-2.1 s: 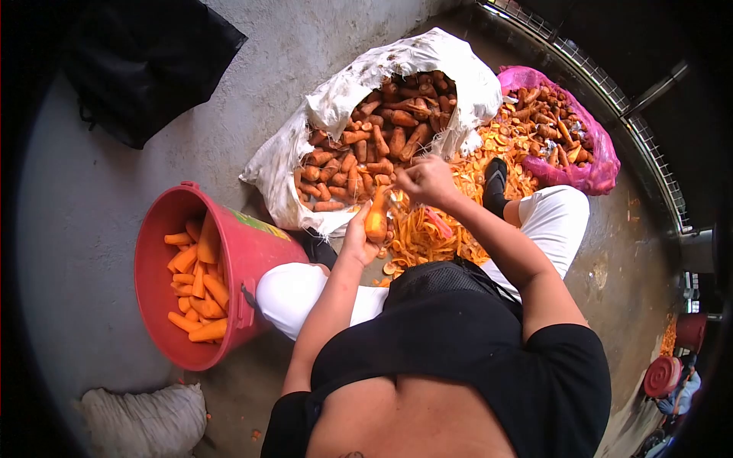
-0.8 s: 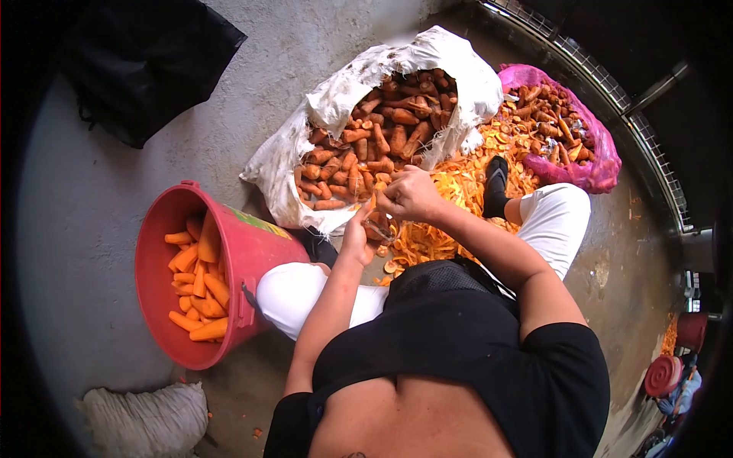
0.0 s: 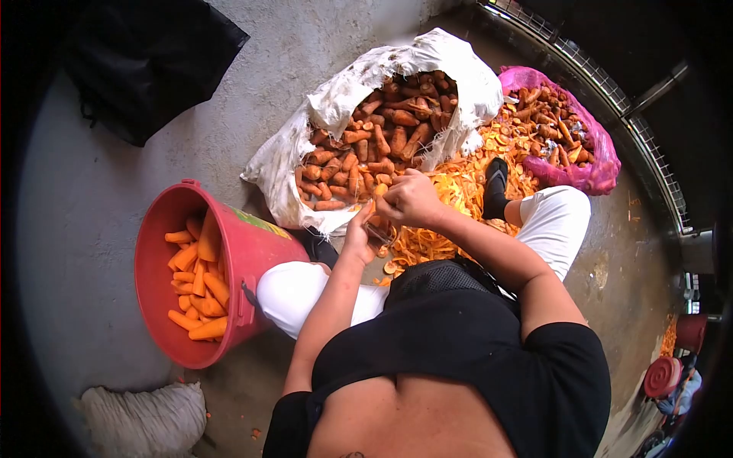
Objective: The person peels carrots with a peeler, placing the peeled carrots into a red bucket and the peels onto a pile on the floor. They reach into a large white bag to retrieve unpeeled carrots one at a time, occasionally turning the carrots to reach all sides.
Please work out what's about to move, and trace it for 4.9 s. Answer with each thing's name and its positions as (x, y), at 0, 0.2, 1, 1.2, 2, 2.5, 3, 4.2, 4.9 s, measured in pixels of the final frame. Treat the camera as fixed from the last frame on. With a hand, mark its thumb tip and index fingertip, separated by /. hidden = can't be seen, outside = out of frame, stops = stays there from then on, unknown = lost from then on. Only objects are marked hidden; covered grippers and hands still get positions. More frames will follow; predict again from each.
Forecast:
metal peeler: (379, 224) (380, 227) (380, 220) (378, 199) (380, 224) (424, 156) (379, 214) (400, 162) (398, 182)
right hand: (382, 200)/(395, 205) (383, 197)/(397, 204) (384, 191)/(394, 197) (383, 174)/(391, 188) (378, 197)/(388, 200) (428, 137)/(439, 158) (383, 190)/(401, 201) (411, 145)/(414, 156) (406, 161)/(410, 175)

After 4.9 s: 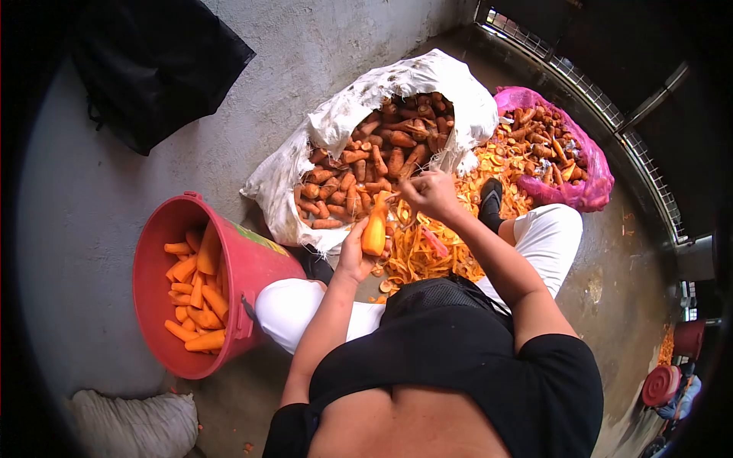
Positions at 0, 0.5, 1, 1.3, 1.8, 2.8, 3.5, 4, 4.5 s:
large carrot: (374, 227) (373, 226) (371, 229) (378, 230) (376, 236) (367, 213) (374, 191) (378, 203) (395, 218)
metal peeler: (395, 203) (423, 174) (371, 233) (421, 161) (369, 221) (437, 205) (426, 184) (426, 184) hidden
pink-handled knife: (432, 239) (432, 239) (432, 239) (432, 239) (432, 239) (432, 239) (430, 218) (429, 195) (425, 181)
left hand: (364, 216)/(383, 221) (362, 213)/(381, 218) (354, 215)/(375, 211) (365, 220)/(384, 223) (360, 218)/(380, 217) (358, 199)/(363, 203) (364, 184)/(369, 187) (368, 198)/(372, 192) (392, 215)/(400, 204)
right hand: (403, 183)/(407, 196) (433, 151)/(447, 167) (380, 204)/(400, 215) (428, 132)/(445, 154) (380, 195)/(401, 207) (453, 228)/(460, 228) (431, 238)/(435, 231) (432, 197)/(428, 207) (419, 182)/(414, 188)

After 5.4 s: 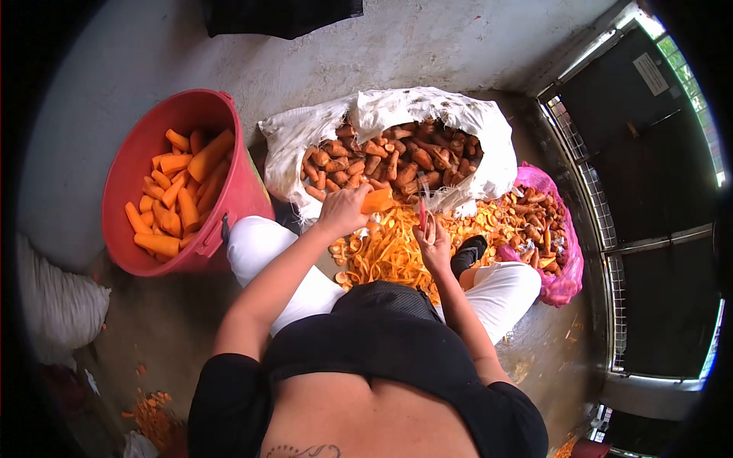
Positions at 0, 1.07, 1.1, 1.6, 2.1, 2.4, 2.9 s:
pink-handled knife: (423, 211) (413, 217) (408, 216) (387, 218) stops
left hand: (370, 211)/(367, 193) (363, 214)/(357, 196) (364, 215)/(358, 197) (353, 212)/(356, 195) (353, 211)/(357, 195) (353, 210)/(354, 199) (361, 212)/(357, 202)
right hand: (417, 226)/(423, 212) (415, 219)/(410, 229) (412, 219)/(406, 233) (391, 225)/(391, 233) stops

